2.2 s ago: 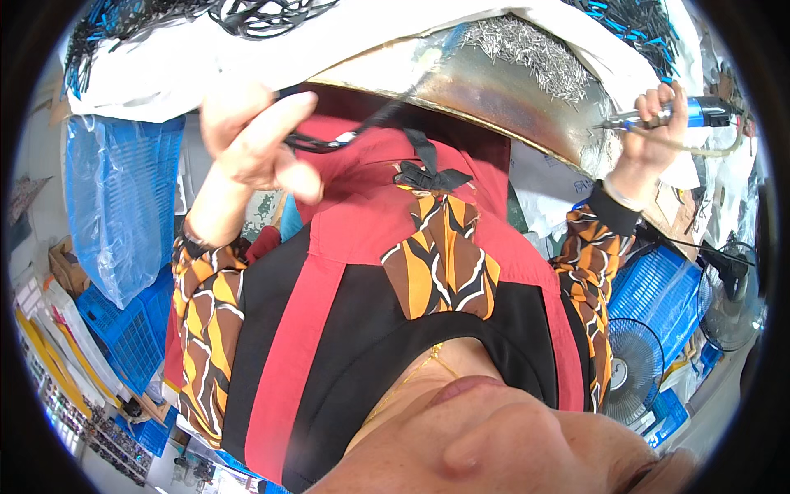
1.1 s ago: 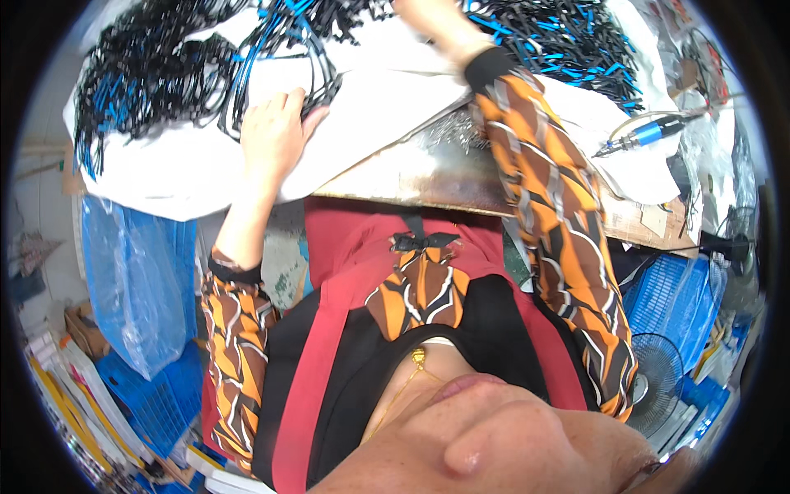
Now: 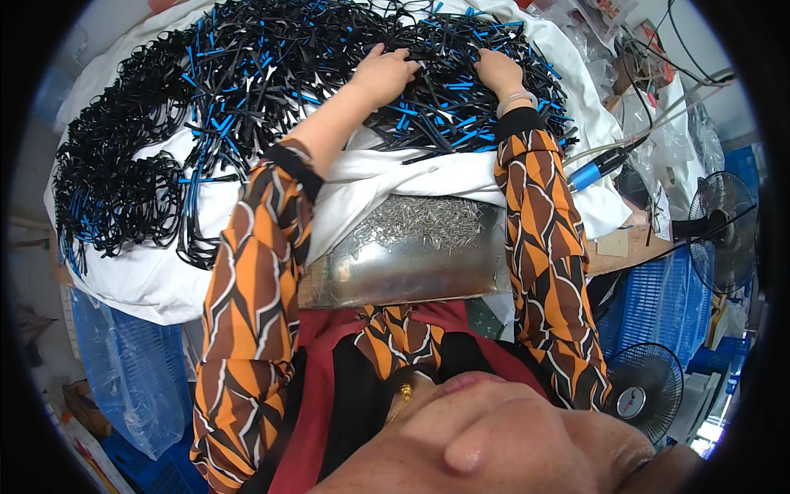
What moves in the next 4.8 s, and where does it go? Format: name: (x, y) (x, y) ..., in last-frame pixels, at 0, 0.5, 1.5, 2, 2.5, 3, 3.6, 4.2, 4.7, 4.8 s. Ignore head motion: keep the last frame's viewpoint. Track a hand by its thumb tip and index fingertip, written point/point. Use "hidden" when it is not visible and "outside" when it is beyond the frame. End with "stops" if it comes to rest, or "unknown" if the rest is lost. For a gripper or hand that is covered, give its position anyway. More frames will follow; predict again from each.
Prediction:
blue and black electric screwdriver: (589, 173) (589, 173) (589, 173) (589, 173) (589, 173) (589, 173) (589, 173) (589, 173) (577, 210) (543, 233)
black eyeglass frame front: hidden hidden (377, 327) (379, 328) (348, 290) (369, 307) (367, 306) (309, 291) (341, 356) (363, 363)
black and blue temple arm: hidden hidden (426, 243) (414, 245) (291, 283) (406, 296) (380, 294) (365, 286) (352, 279) (387, 283)
black and blue temple arm: hidden hidden (451, 236) (440, 235) (459, 250) (429, 236) (419, 245) (400, 281) (212, 364) (272, 364)
left hand: (409, 78)/(409, 69) outside (377, 278)/(412, 304) (376, 277)/(412, 309) (329, 291)/(323, 280) (387, 323)/(357, 318) (385, 318)/(355, 322) (242, 229)/(270, 197) (362, 296)/(382, 303) (394, 316)/(407, 328)
right hand: (479, 58)/(482, 56) outside (404, 258)/(411, 245) (399, 246)/(407, 243) (429, 235)/(430, 228) (402, 238)/(410, 229) (399, 231)/(405, 220) (536, 205)/(573, 192) (565, 195)/(574, 183) (541, 206)/(540, 196)

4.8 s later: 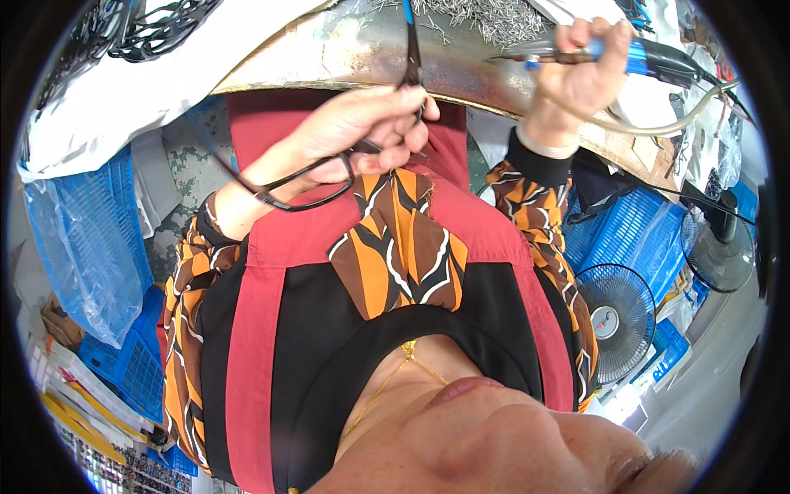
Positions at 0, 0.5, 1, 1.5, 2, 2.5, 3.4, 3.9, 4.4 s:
blue and black electric screwdriver: (623, 56) (602, 40) (597, 85) (603, 78) (597, 79) (600, 21) outside outside (577, 29)
black eyeglass frame front: (352, 151) (362, 146) (371, 144) (375, 136) (377, 143) (358, 123) (354, 88) stops
black and blue temple arm: (411, 35) (405, 35) (403, 37) (402, 29) (403, 33) (348, 12) (427, 195) (429, 191) (446, 191)
black and blue temple arm: (212, 151) (229, 96) (233, 102) (230, 98) (230, 100) (279, 220) (467, 80) (465, 77) (480, 95)
left hand: (412, 82)/(427, 107) (416, 86)/(440, 114) (418, 81)/(443, 109) (418, 75)/(446, 104) (421, 76)/(452, 110) (372, 30)/(404, 49) (394, 103)/(395, 88) (393, 103)/(391, 93) (390, 144)/(373, 85)
right hand: (629, 26)/(625, 19) (607, 2)/(600, 2) (595, 52)/(604, 43) (602, 52)/(612, 41) (587, 51)/(602, 39) outside outside outside outside

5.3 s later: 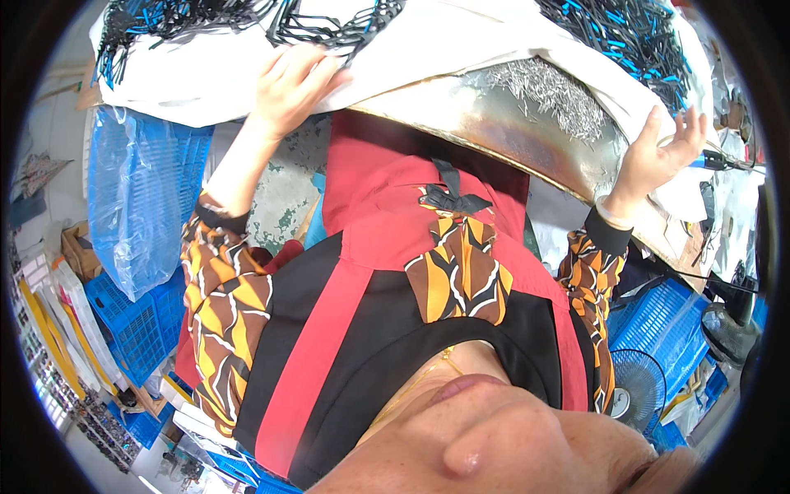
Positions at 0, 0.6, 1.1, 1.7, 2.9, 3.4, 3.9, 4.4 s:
stack of black and blue eyeglasses: (331, 25) (365, 33) outside outside outside outside hidden hidden
left hand: (347, 80)/(344, 58) (333, 89)/(320, 56) outside/(126, 12) outside/(134, 14) outside outside unknown
right hand: (654, 101)/(690, 103) (561, 91)/(562, 65) (493, 137)/(483, 117) (514, 112)/(503, 92) outside outside outside unknown

